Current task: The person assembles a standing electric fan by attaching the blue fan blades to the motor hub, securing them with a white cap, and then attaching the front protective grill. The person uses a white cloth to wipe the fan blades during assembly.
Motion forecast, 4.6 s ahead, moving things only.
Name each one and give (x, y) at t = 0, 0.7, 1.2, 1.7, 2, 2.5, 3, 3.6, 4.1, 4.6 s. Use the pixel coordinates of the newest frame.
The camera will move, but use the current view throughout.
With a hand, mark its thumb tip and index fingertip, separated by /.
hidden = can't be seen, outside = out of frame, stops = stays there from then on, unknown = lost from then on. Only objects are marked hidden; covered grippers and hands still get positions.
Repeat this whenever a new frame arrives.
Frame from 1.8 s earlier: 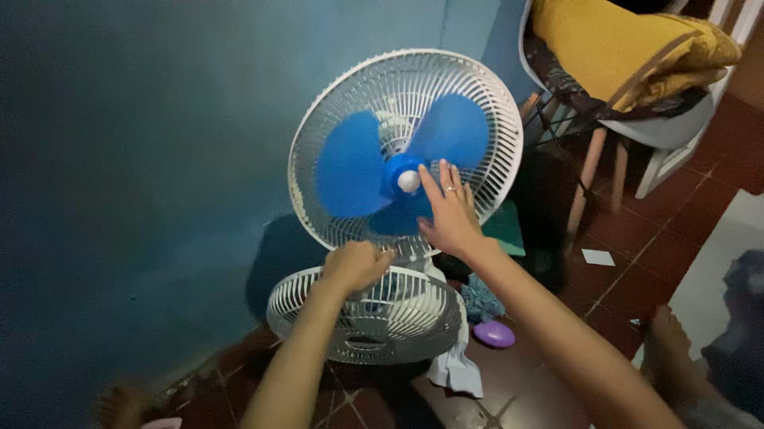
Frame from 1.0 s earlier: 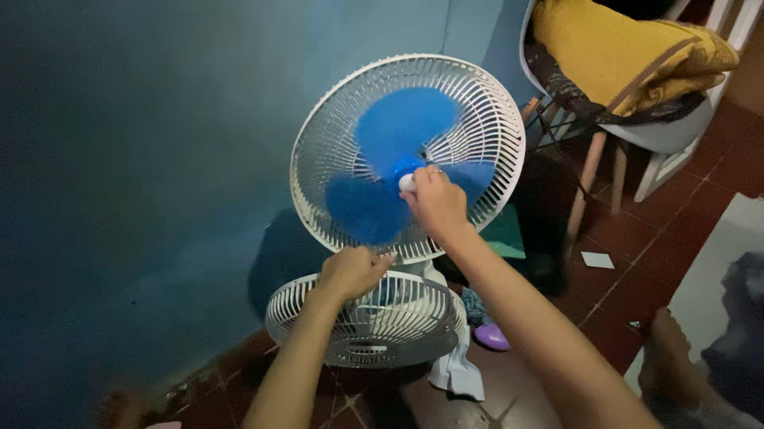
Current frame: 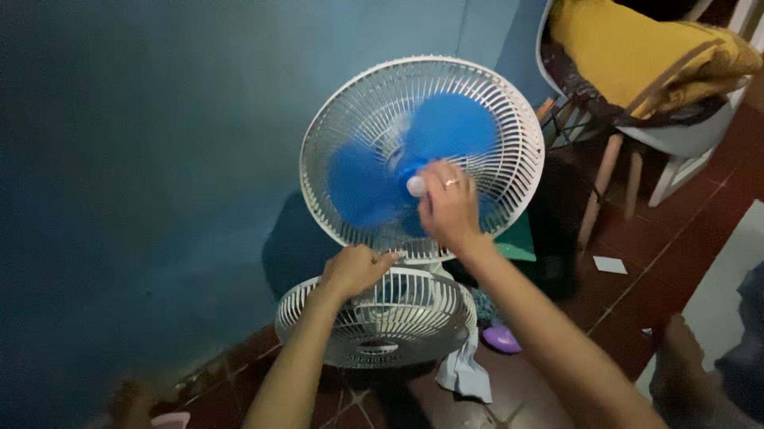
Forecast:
white front fan grill: (376, 318) (376, 318) (373, 318) (374, 319) (387, 313) (427, 264) (428, 192) (426, 174) (425, 170) (427, 167)
left hand: (398, 255)/(377, 271) (398, 257)/(379, 280) (397, 254)/(375, 281) (402, 271)/(367, 282) (394, 273)/(361, 275) (318, 205)/(333, 209) (293, 172)/(308, 187) (330, 175)/(295, 158) (330, 170)/(297, 152) (358, 156)/(309, 117)
right hand: (426, 197)/(426, 172) (456, 169)/(435, 122) (464, 223)/(456, 208) (453, 218)/(444, 172) (455, 215)/(448, 169) (542, 187)/(515, 190) (521, 184)/(545, 141) (520, 162)/(553, 129) (527, 148)/(545, 127) (525, 120)/(542, 97)

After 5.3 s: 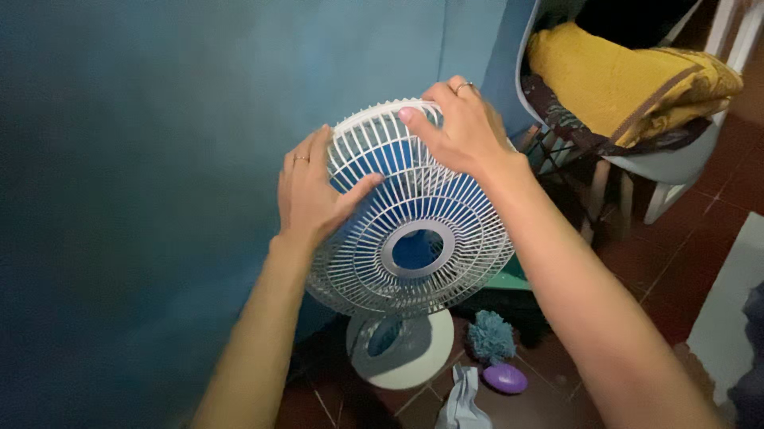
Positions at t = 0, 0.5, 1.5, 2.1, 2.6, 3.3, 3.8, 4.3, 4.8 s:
white electric fan: (406, 230) (399, 231) (393, 229) (395, 223) (388, 222) (394, 225) (394, 222) (397, 220) (397, 230)
white front fan grill: (408, 213) (402, 216) (393, 211) (398, 204) (389, 203) (395, 205) (394, 203) (397, 202) (395, 213)
left hand: (378, 178)/(324, 126) (375, 157)/(329, 135) (282, 230)/(272, 233) (302, 305)/(320, 288) (340, 303)/(356, 281) (251, 232)/(256, 231) (265, 211)/(271, 214) (341, 149)/(312, 126) (395, 112)/(376, 114)
right hand: (407, 115)/(429, 100) (408, 108)/(428, 109) (532, 180)/(511, 188) (467, 273)/(442, 252) (454, 293)/(445, 273) (534, 233)/(505, 219) (534, 170)/(517, 179) (483, 125)/(490, 113) (417, 113)/(429, 115)

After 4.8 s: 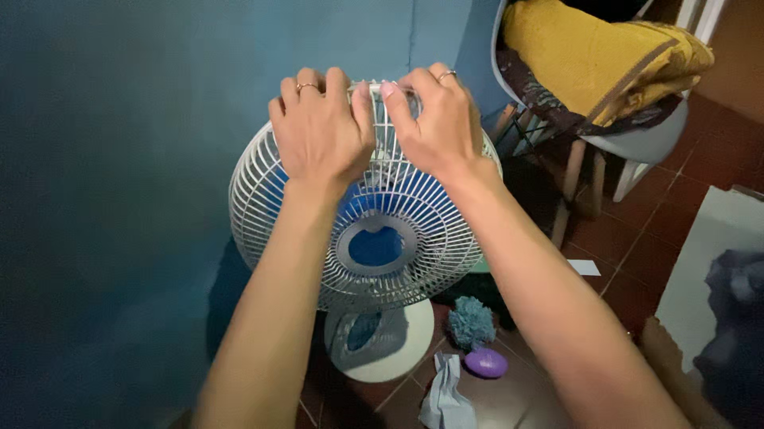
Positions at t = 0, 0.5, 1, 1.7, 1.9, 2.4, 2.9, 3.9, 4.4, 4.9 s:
white electric fan: (370, 219) (371, 222) (373, 226) (367, 226) (372, 225) (384, 229) (396, 223) (367, 219) stops
white front fan grill: (368, 200) (368, 202) (372, 206) (367, 205) (372, 205) (386, 207) (398, 201) (368, 199) stops
left hand: (363, 87)/(343, 90) (377, 134)/(366, 87) (350, 156)/(310, 104) (259, 156)/(243, 146) (261, 157)/(242, 154) (318, 152)/(294, 122) (416, 154)/(415, 104) (498, 187)/(505, 156) (431, 229)/(448, 198) (286, 232)/(236, 220)
right hand: (388, 89)/(402, 91) (385, 109)/(387, 83) (403, 132)/(425, 87) (291, 124)/(312, 92) (266, 120)/(297, 101) (331, 128)/(334, 100) (480, 148)/(493, 113) (482, 169)/(491, 170) (516, 198)/(490, 194) (511, 208)/(495, 206)

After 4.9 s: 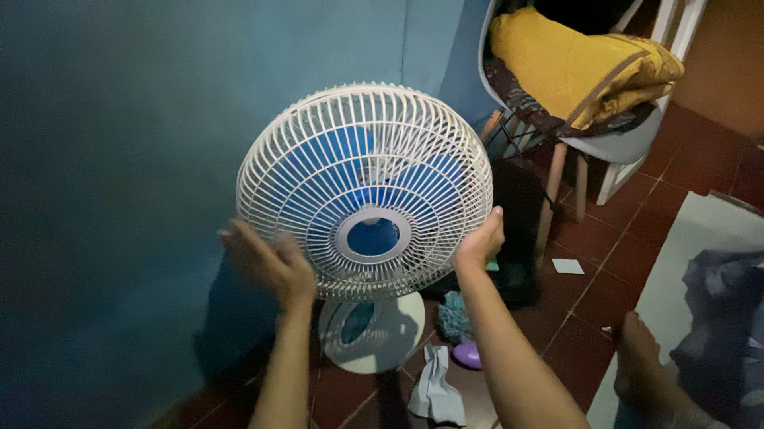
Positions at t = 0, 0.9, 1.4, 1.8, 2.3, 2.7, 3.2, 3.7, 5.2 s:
white front fan grill: (366, 195) (364, 196) (372, 190) (372, 189) (372, 198) (372, 197) (368, 201) (370, 206) (381, 205)
left hand: (285, 231)/(236, 220) (245, 265)/(260, 248) (284, 280)/(302, 253) (303, 286)/(315, 270) (264, 265)/(282, 247) (271, 152)/(248, 132) (285, 133)/(276, 132) (321, 131)/(292, 103) (285, 134)/(276, 130)
right hand: (501, 208)/(485, 207) (484, 243)/(463, 224) (431, 273)/(412, 248) (422, 277)/(411, 256) (458, 260)/(435, 241) (433, 131)/(437, 110) (301, 110)/(329, 97) (349, 103)/(351, 90) (440, 101)/(443, 100)

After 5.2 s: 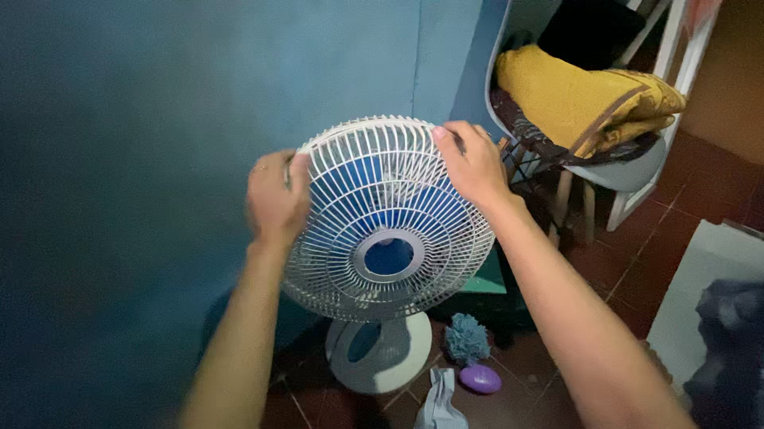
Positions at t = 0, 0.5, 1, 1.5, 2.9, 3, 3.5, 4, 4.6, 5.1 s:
white electric fan: (383, 241) (393, 238) (394, 234) (434, 232) (419, 237) (424, 240) (408, 249) (384, 261) (364, 256) (348, 254)
white front fan grill: (386, 223) (414, 222) (423, 213) (499, 206) (492, 205) (494, 213) (444, 229) (402, 244) (374, 238) (350, 239)
blue fan blades: (383, 220) (399, 220) (407, 225) (459, 198) (459, 199) (456, 204) (435, 217) (383, 246) (363, 239) (347, 234)
left hand: (300, 158)/(292, 154) (347, 186)/(312, 193) (338, 219)/(341, 206) (373, 231)/(327, 191) (380, 266)/(337, 216) (365, 257)/(332, 204) (343, 227)/(324, 199) (405, 225)/(327, 155) (331, 251)/(317, 155) (275, 232)/(240, 173)
right hand: (440, 130)/(444, 128) (483, 117)/(485, 128) (377, 159)/(391, 107) (477, 161)/(449, 123) (426, 123)/(465, 107) (427, 131)/(462, 105) (456, 201)/(430, 106) (378, 200)/(390, 126) (446, 133)/(428, 148) (440, 198)/(438, 158)

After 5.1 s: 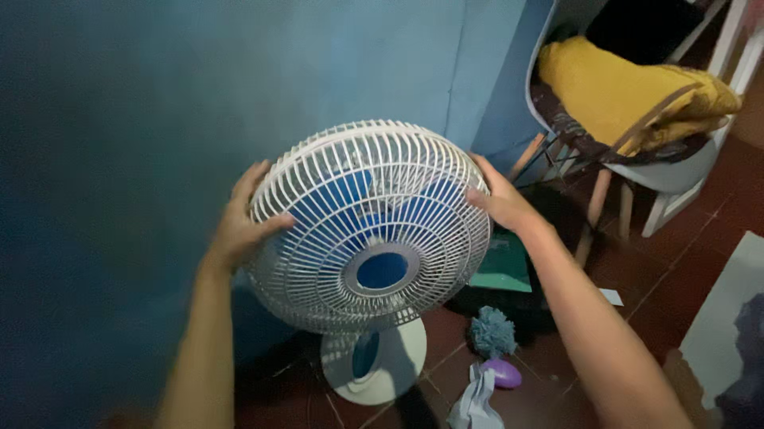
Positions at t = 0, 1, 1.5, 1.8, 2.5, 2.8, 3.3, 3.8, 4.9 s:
white electric fan: (371, 248) (377, 232) (378, 231) (381, 229) (380, 231) (381, 228) (373, 226) (371, 232) (373, 237)
white front fan grill: (374, 232) (382, 211) (384, 206) (388, 202) (389, 203) (390, 200) (384, 198) (381, 207) (375, 222)
blue fan blades: (370, 226) (380, 211) (385, 210) (388, 206) (390, 207) (390, 204) (383, 201) (381, 205) (373, 217)
white blade cap: hidden (385, 225) (387, 218) (390, 214) (394, 213) (395, 211) (389, 209) (387, 217) hidden
left hand: (298, 223)/(265, 161) (293, 192)/(262, 166) (274, 204)/(269, 205) (282, 182)/(278, 187) (286, 182)/(277, 183) (287, 197)/(277, 192) (291, 215)/(266, 200) (282, 228)/(266, 203) (270, 277)/(249, 237)
right hand: (469, 193)/(467, 151) (485, 154)/(481, 155) (500, 163)/(481, 180) (505, 167)/(477, 190) (511, 179)/(478, 197) (505, 152)/(492, 158) (385, 86)/(412, 69) (399, 93)/(422, 85) (355, 158)/(381, 122)

